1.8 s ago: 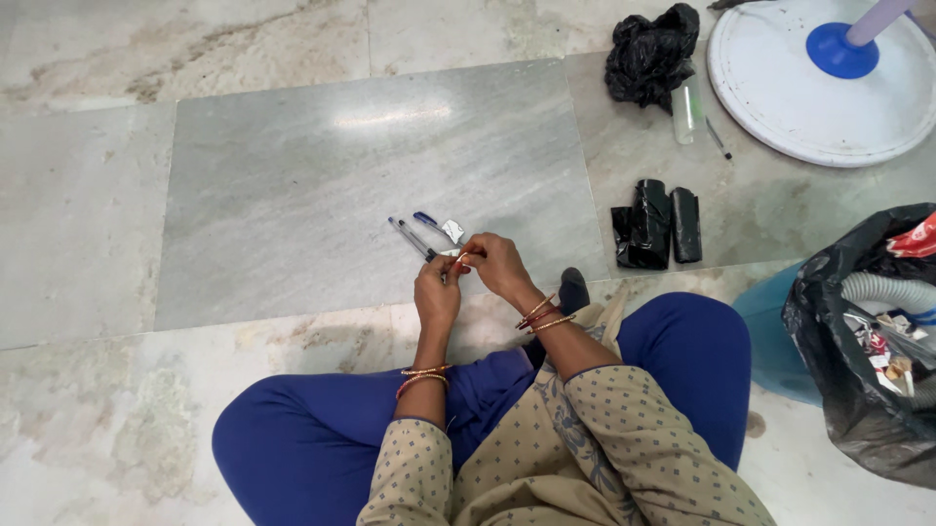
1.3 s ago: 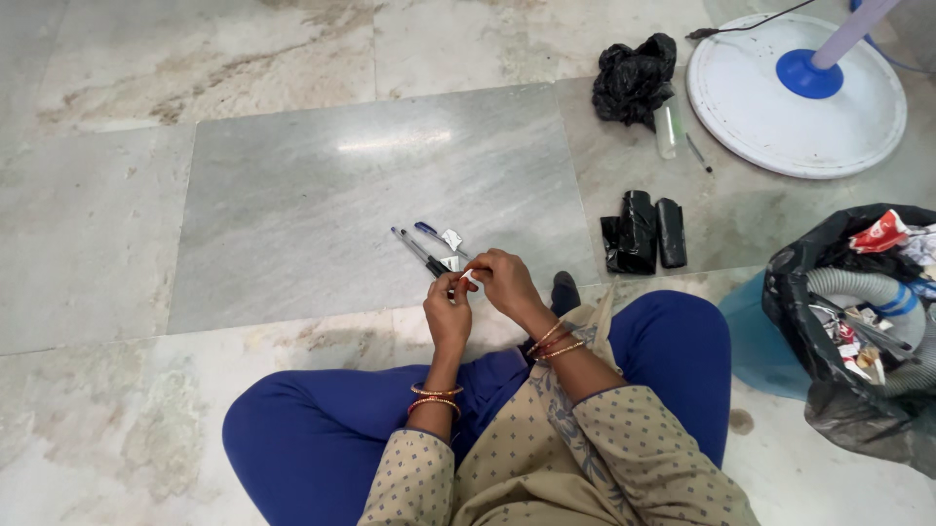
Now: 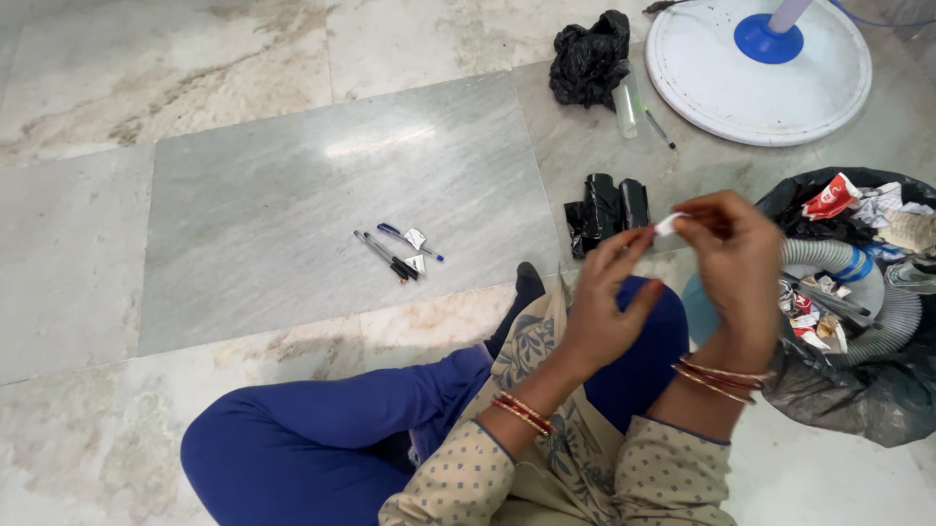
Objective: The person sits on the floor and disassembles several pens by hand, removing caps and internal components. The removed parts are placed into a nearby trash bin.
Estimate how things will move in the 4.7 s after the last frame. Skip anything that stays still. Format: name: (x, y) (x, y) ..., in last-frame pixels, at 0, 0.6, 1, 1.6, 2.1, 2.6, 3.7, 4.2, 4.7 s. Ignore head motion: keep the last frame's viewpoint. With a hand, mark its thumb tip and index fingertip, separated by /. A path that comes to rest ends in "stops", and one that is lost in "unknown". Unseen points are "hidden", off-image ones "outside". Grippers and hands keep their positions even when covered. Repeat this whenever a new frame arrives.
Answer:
small white paper scrap: (668, 224) (834, 234) hidden hidden hidden hidden hidden hidden hidden
left hand: (660, 284)/(652, 227) (791, 305)/(810, 255) (790, 314)/(812, 264) (705, 280)/(720, 229) (595, 264)/(592, 227) (516, 261)/(501, 226) (422, 270)/(414, 243) (419, 271)/(418, 234) (417, 270)/(420, 252)
right hand: (677, 223)/(682, 208) (841, 236)/(846, 220) (850, 265)/(855, 232) (743, 200)/(740, 183) (591, 195)/(574, 183) (481, 207)/(471, 210) (437, 254)/(423, 238) (446, 272)/(426, 247) (447, 277)/(426, 263)

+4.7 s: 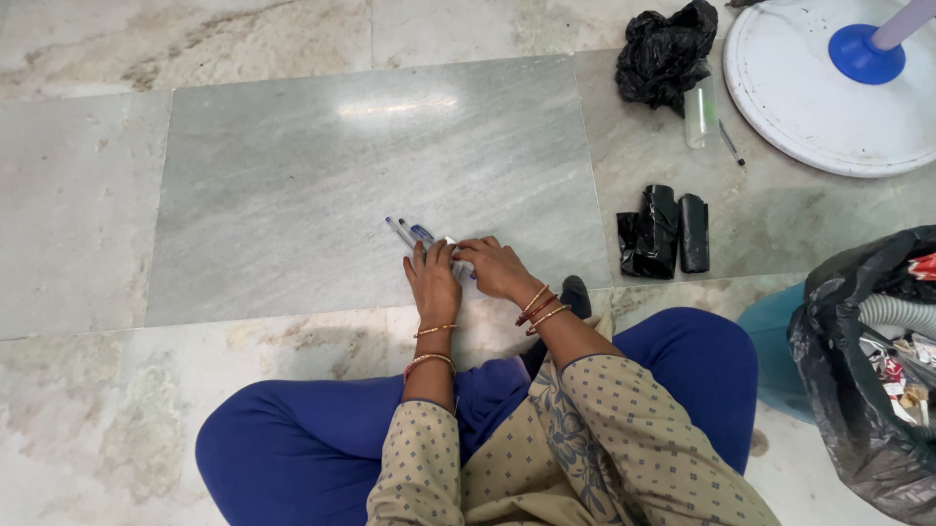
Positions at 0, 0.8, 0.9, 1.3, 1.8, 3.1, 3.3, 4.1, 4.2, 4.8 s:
printed white paper scrap: (450, 243) (450, 253) (450, 253) (452, 258) (461, 269) (472, 280) (474, 280) (473, 284) (473, 284) (486, 293)
blue-capped pen: (431, 241) (446, 263) (446, 263) (438, 269) stops
left hand: (446, 266)/(451, 246) (452, 265)/(447, 242) (450, 263)/(446, 242) (447, 262)/(447, 247) (444, 264)/(436, 251) (467, 285)/(464, 280) (467, 285)/(464, 280) (457, 278)/(461, 275) (455, 277)/(463, 276) (477, 288)/(471, 280)
right hand: (478, 276)/(457, 259) (473, 275)/(459, 263) (472, 274)/(458, 263) (477, 270)/(460, 266) (465, 276)/(455, 260) (472, 286)/(477, 282) (470, 287)/(474, 278) (484, 287)/(478, 276) (485, 284)/(479, 274) (493, 282)/(481, 284)

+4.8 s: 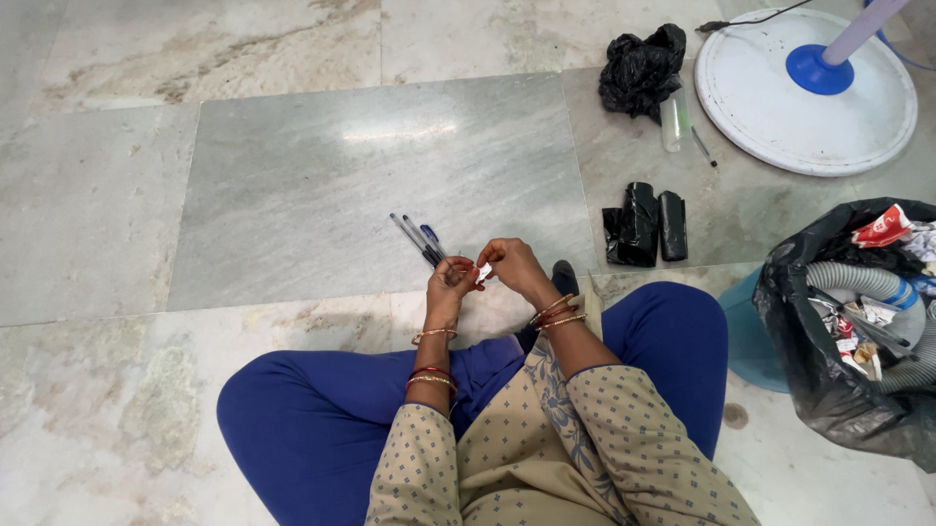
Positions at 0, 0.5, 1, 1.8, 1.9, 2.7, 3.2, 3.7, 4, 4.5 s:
printed white paper scrap: (484, 272) (478, 267) (485, 267) (493, 268) (494, 268) (498, 267) (508, 262) (539, 249) (580, 233) (717, 214)
left hand: (476, 269)/(471, 262) (470, 268)/(463, 261) (478, 270)/(475, 268) (492, 271)/(488, 270) (490, 271)/(487, 270) (497, 268)/(495, 259) (502, 263)/(501, 258) (536, 256)/(531, 249) (576, 240)/(572, 238) (712, 220)/(710, 206)
right hand: (490, 263)/(480, 264) (484, 256)/(474, 256) (489, 263)/(486, 252) (495, 271)/(495, 261) (493, 278)/(494, 262) (497, 272)/(503, 265) (508, 268)/(513, 258) (543, 247)/(542, 238) (586, 234)/(587, 225) (715, 218)/(726, 209)

